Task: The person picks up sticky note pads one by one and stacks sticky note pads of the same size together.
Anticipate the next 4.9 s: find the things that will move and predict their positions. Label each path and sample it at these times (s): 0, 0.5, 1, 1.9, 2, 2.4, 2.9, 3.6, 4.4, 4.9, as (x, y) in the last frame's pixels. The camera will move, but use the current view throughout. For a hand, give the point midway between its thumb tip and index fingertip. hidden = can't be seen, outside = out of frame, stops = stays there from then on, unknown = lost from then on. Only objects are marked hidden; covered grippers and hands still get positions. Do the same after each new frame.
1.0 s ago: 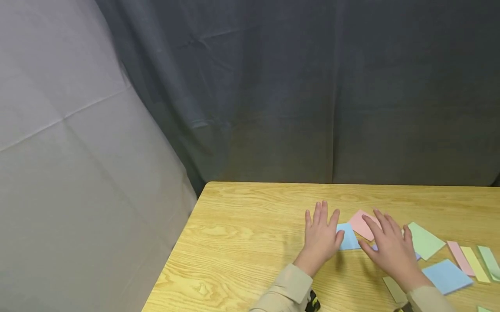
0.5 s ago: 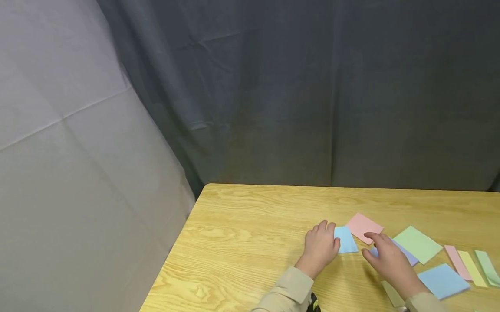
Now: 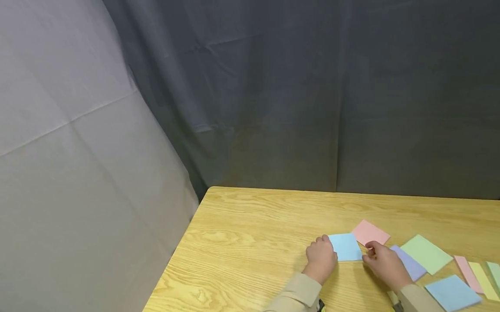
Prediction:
bright blue square sticky note pad: (345, 247) (344, 247) (344, 247) (344, 259) (344, 261) (341, 266) (331, 269) (323, 269) stops
left hand: (335, 246) (336, 250) (337, 253) (334, 262) (333, 264) (329, 269) (320, 267) (311, 265) (307, 270) (307, 271)
right hand: (370, 249) (366, 249) (363, 255) (363, 269) (363, 271) (360, 276) (350, 280) (343, 278) (341, 280) (345, 276)

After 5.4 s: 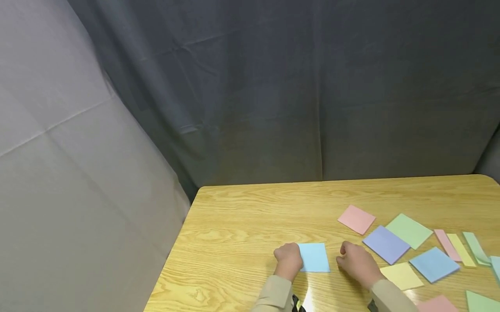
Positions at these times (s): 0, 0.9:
right hand: (345, 255) (370, 248)

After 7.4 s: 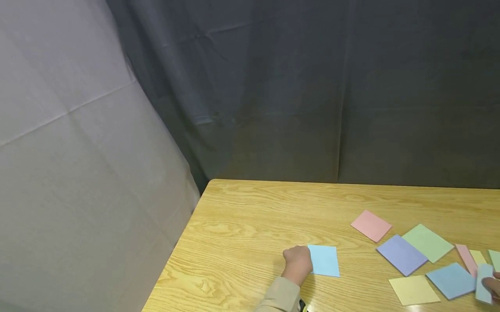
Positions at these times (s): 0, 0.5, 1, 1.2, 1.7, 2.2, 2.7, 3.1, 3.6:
narrow light blue sticky note pad: hidden hidden (434, 277) (426, 277) (411, 277) (393, 279) (375, 281) (361, 289) (359, 288)

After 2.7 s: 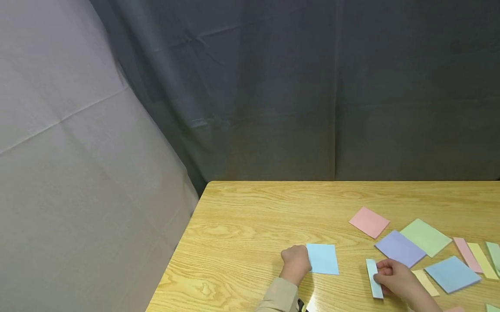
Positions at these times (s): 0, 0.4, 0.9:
narrow light blue sticky note pad: (374, 278) (361, 286) (359, 286)
right hand: (379, 270) (367, 277) (365, 276)

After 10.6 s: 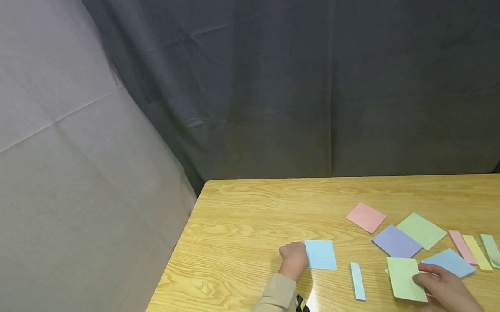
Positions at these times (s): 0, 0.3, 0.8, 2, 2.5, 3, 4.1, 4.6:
light green rectangular sticky note pad: (406, 279) (400, 278) (390, 275) (353, 271) (343, 275) (330, 286) (322, 300) (322, 302)
right hand: (416, 269) (410, 266) (401, 265) (364, 263) (354, 265) (341, 276) (334, 287) (345, 277)

